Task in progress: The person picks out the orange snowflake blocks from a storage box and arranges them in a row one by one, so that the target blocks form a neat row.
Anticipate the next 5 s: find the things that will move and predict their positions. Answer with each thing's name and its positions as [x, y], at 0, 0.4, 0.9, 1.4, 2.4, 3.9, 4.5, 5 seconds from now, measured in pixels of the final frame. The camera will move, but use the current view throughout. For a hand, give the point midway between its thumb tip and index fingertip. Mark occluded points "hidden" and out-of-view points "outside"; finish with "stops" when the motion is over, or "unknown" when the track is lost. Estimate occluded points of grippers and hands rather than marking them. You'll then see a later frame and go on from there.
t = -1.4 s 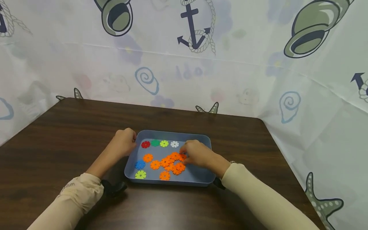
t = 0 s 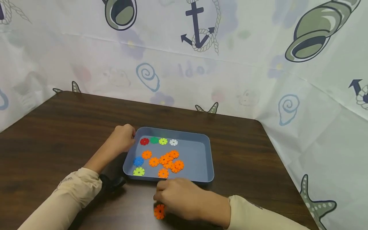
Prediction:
orange snowflake block: [179, 165] [180, 167] [179, 167] [180, 185] [182, 212] stops
orange snowflake block: [174, 154] [174, 154] [174, 154] [174, 154] [174, 154] [176, 157] [195, 208] [196, 210]
right hand: [157, 202] [174, 165] [173, 168] [173, 215] [173, 181] [171, 159] [191, 202] unknown

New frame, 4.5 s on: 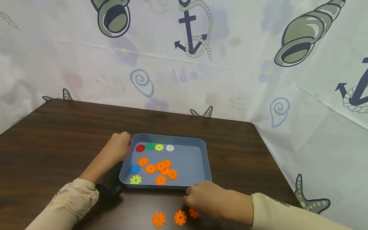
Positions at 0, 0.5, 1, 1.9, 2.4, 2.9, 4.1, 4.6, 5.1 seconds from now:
orange snowflake block: [173, 174] [173, 174] [172, 174] [206, 193] [212, 213] stops
orange snowflake block: [166, 164] [166, 164] [166, 164] [166, 164] [166, 164] [166, 164] [167, 172] hidden hidden

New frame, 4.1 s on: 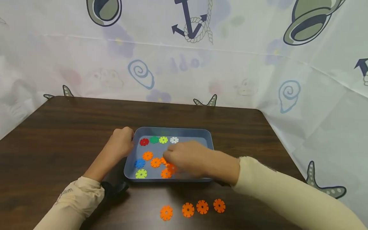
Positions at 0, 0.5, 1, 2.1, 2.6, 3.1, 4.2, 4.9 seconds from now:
orange snowflake block: [171, 167] hidden hidden [169, 228] stops
orange snowflake block: [164, 160] [164, 160] [164, 160] [167, 160] [208, 176] [236, 204] [233, 202] [233, 202]
right hand: [168, 171] outside [157, 209] [162, 161] [202, 179] [229, 206] [163, 163] [166, 164]

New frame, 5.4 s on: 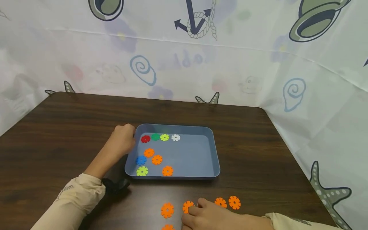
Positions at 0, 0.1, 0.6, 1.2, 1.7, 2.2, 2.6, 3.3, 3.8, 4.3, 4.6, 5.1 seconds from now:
orange snowflake block: [180, 184] [182, 190] [194, 227] stops
orange snowflake block: [167, 171] [167, 171] [167, 171] [167, 171] [174, 163] [211, 226] [211, 226] [214, 226] stops
orange snowflake block: [157, 160] [157, 160] [157, 160] [157, 160] [157, 160] [157, 160] [157, 160] [157, 160] [154, 161] [190, 166] [225, 219] [232, 227]
right hand: outside outside [177, 198] [160, 167] [169, 165] [202, 220] [202, 221] [157, 158] [149, 160] [185, 170] [218, 218] [219, 223]

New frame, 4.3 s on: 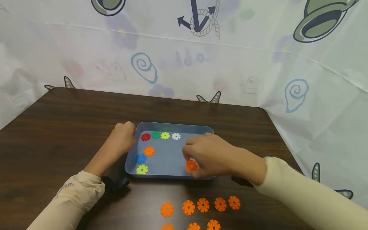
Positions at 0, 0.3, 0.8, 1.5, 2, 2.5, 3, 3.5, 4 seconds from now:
orange snowflake block: [191, 166] [226, 219] [232, 226] stops
orange snowflake block: [149, 151] [149, 151] [149, 151] [149, 151] [149, 151] [150, 152] [214, 180] [248, 220] hidden
right hand: [186, 169] [219, 218] [219, 223] [186, 171] [146, 151] [148, 152] [209, 182] [242, 223] unknown

